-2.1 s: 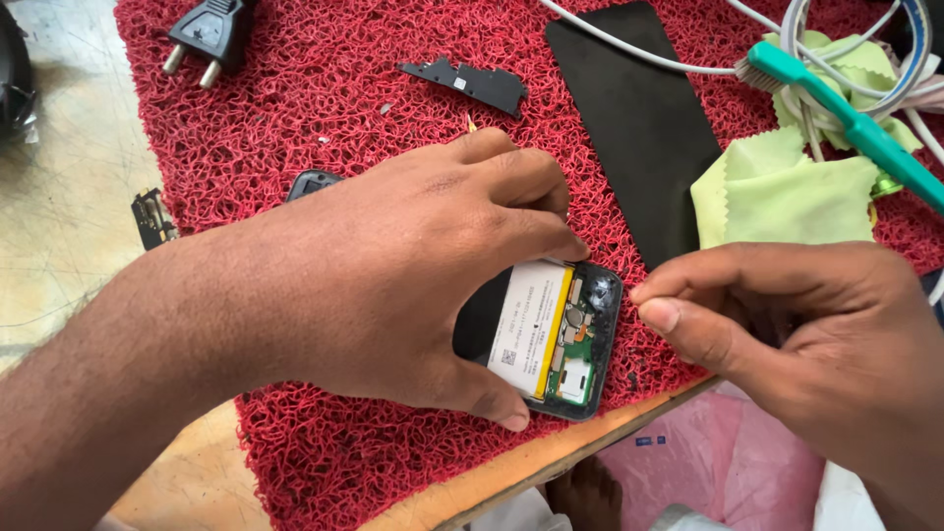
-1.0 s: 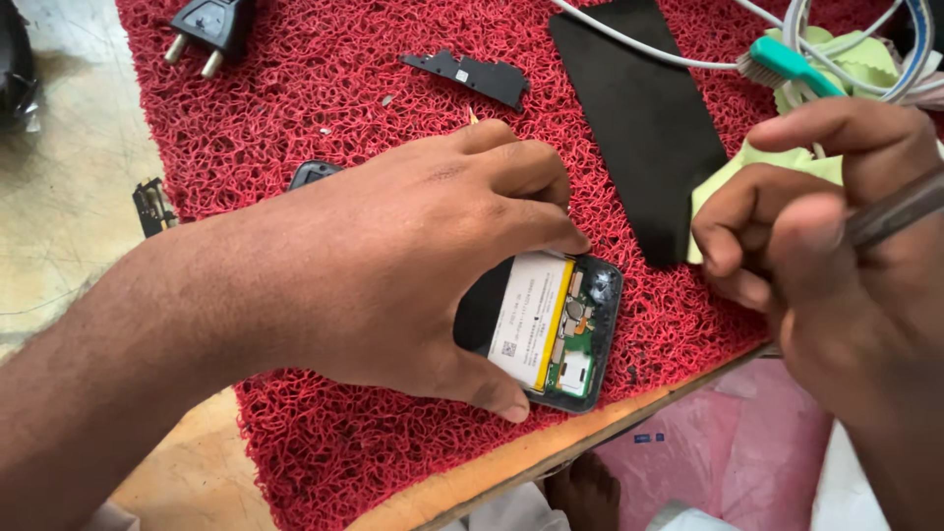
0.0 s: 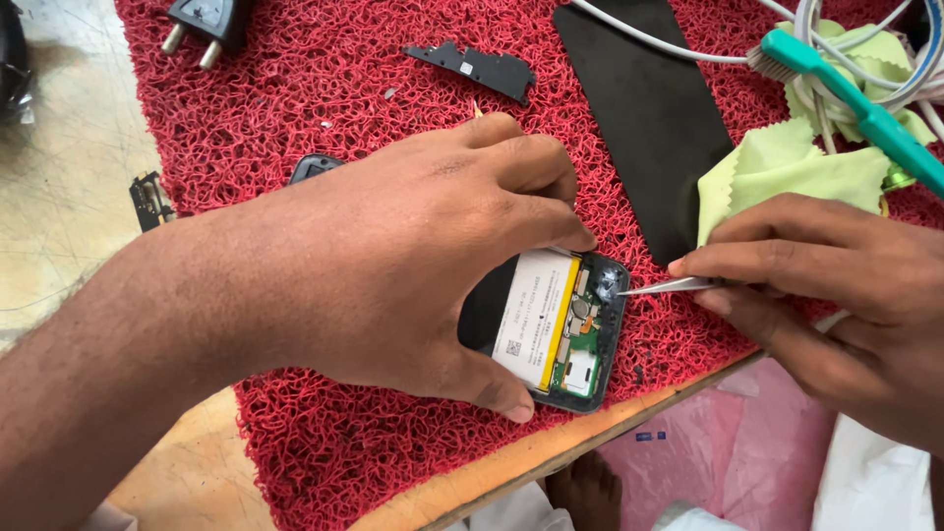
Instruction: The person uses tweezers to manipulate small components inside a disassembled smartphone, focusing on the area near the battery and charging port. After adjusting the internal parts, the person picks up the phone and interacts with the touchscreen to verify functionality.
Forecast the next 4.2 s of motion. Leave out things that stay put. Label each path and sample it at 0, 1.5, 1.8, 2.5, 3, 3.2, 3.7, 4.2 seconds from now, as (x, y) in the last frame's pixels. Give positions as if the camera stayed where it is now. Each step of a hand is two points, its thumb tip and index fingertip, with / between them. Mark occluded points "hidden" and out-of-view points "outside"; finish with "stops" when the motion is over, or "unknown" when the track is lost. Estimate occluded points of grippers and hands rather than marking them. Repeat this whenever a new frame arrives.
metal tweezers: (705, 283) (684, 289) (717, 273) (693, 284) (687, 282) (683, 281) (684, 286) (705, 295)
right hand: (713, 297)/(680, 267) (691, 301)/(668, 268) (710, 293)/(692, 255) (712, 299)/(688, 261) (708, 294)/(676, 260) (706, 294)/(672, 264) (703, 296)/(671, 265) (685, 315)/(680, 264)

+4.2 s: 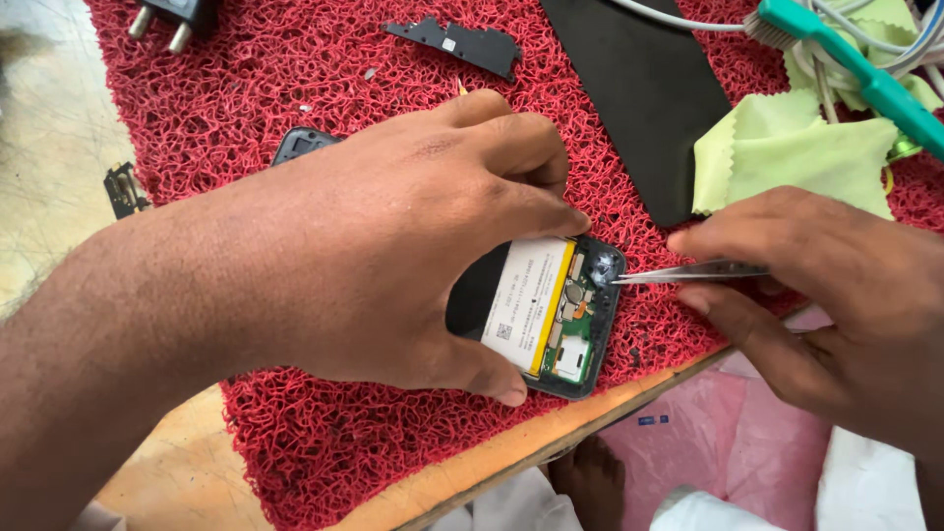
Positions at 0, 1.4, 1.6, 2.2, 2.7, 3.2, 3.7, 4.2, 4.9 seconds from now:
metal tweezers: (708, 271) (666, 274) (662, 276) (668, 280) (677, 291) (675, 299) (662, 299) (653, 307) (620, 386)
right hand: (687, 294)/(682, 239) (695, 278)/(676, 251) (703, 284)/(675, 253) (705, 303)/(688, 264) (688, 304)/(665, 260) (685, 310)/(657, 273) (676, 304)/(652, 272) (680, 312)/(651, 280) (669, 411)/(622, 351)

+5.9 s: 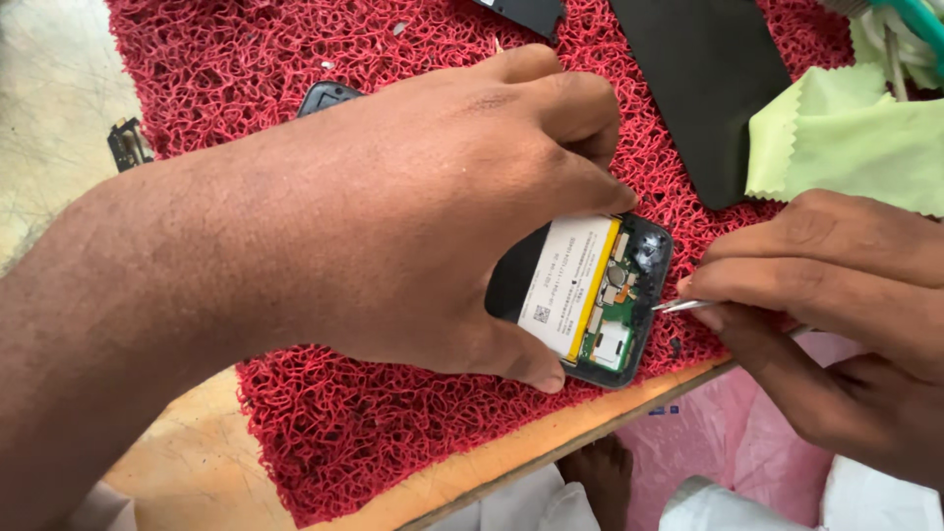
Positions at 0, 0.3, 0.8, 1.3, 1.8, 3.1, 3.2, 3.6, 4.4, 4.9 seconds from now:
metal tweezers: (696, 304) (685, 303) (669, 308) (701, 297) (681, 307) (673, 312) (671, 313) (671, 315) (693, 305) (679, 314)

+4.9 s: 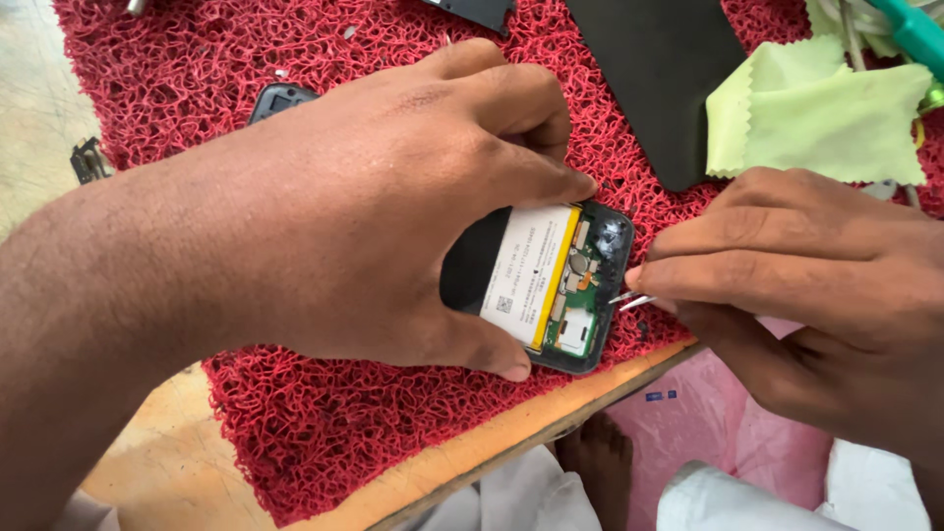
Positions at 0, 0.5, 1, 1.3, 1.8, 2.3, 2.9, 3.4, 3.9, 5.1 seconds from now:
metal tweezers: (640, 301) (715, 272) (712, 289) (667, 293) (686, 283) (665, 290) (666, 288) (649, 281) (688, 276) (711, 266)
left hand: (502, 380)/(576, 203) (496, 374)/(569, 200) (500, 376)/(571, 195) (497, 378)/(570, 202) (505, 361)/(555, 196) stops
right hand: (664, 297)/(640, 271) (680, 297)/(674, 244) (686, 313)/(667, 260) (691, 311)/(675, 266) (711, 298)/(683, 239) (691, 308)/(674, 266) (716, 313)/(670, 259) (684, 297)/(672, 265) (679, 295)/(659, 251) (675, 268)/(656, 239)

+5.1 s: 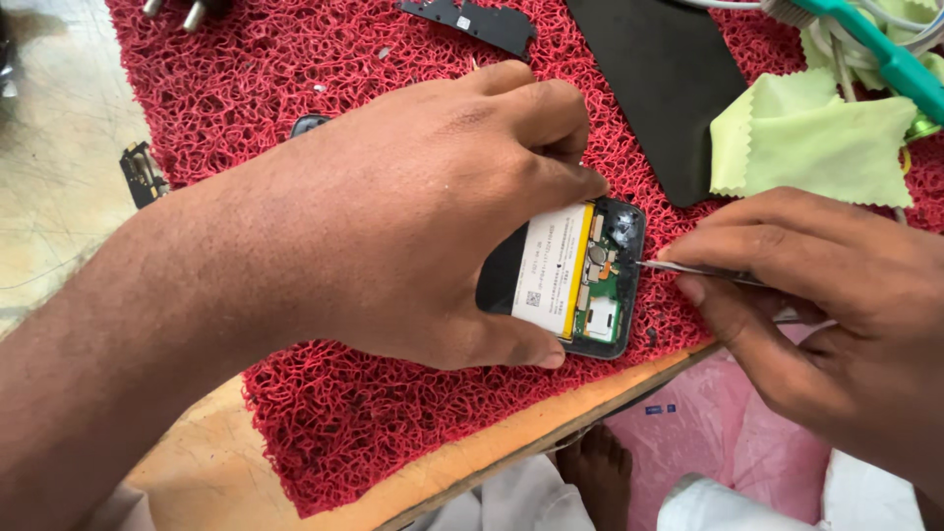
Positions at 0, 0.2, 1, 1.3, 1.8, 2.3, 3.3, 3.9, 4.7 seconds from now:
disassembled smartphone: (512, 265) (510, 267) (512, 263) (510, 265) (511, 263) (511, 263) (529, 249) (522, 291) (520, 298)
metal tweezers: (715, 273) (671, 260) (723, 254) (723, 260) (738, 236) (740, 235) (722, 236) (713, 215) (666, 206)
left hand: (529, 359)/(572, 206) (531, 359)/(575, 202) (535, 363)/(580, 200) (533, 362)/(575, 203) (531, 371)/(583, 190) (532, 375)/(584, 194) (602, 319)/(615, 161) (589, 190)/(567, 177) (579, 219)/(576, 190)
right hand: (682, 275)/(664, 247) (696, 270)/(675, 239) (677, 264)/(656, 231) (680, 259)/(663, 231) (683, 237)/(676, 204) (671, 232)/(667, 202) (659, 226)/(669, 199) (682, 227)/(681, 194) (693, 223)/(674, 192)

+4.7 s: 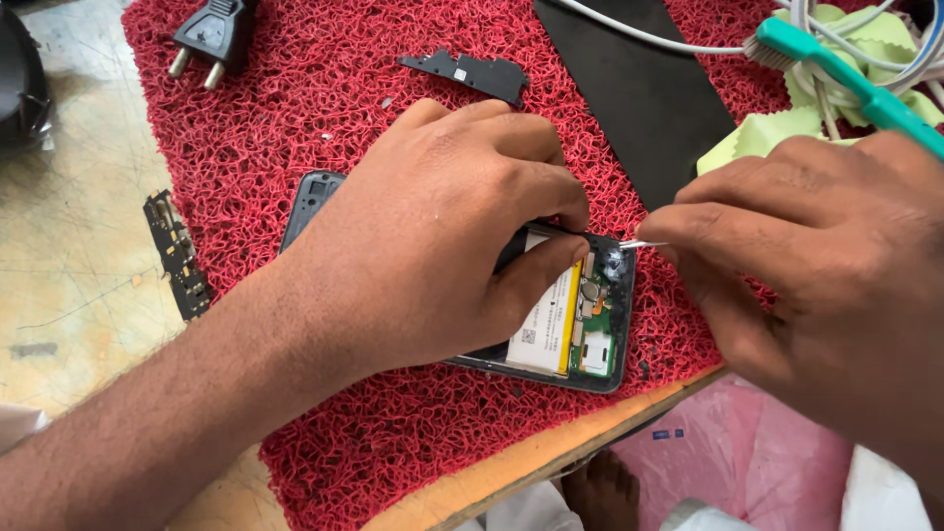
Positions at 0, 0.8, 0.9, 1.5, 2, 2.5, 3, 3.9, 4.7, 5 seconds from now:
disassembled smartphone: (516, 333) (514, 332) (516, 331) (504, 340) (501, 345) (499, 345) (498, 348) (495, 353) (368, 233) (377, 244)
metal tweezers: (649, 243) (636, 245) (636, 246) (633, 276) (644, 275) (632, 311) (685, 262) (700, 287) (613, 292) (608, 299)
left hand: (566, 259)/(563, 232) (568, 257)/(565, 234) (573, 259)/(570, 232) (578, 292)/(572, 256) (575, 302)/(569, 254) (567, 303)/(562, 260) (573, 299)/(560, 260) (570, 304)/(553, 265) (554, 329)/(583, 282) (550, 338)/(587, 302)
right hand: (675, 259)/(655, 231) (693, 251)/(645, 221) (702, 248)/(648, 220) (671, 282)/(628, 278) (663, 287)/(637, 286) (654, 319)/(630, 307) (693, 291)/(656, 256) (711, 335)/(667, 295) (677, 318)/(637, 271) (683, 317)/(637, 282)

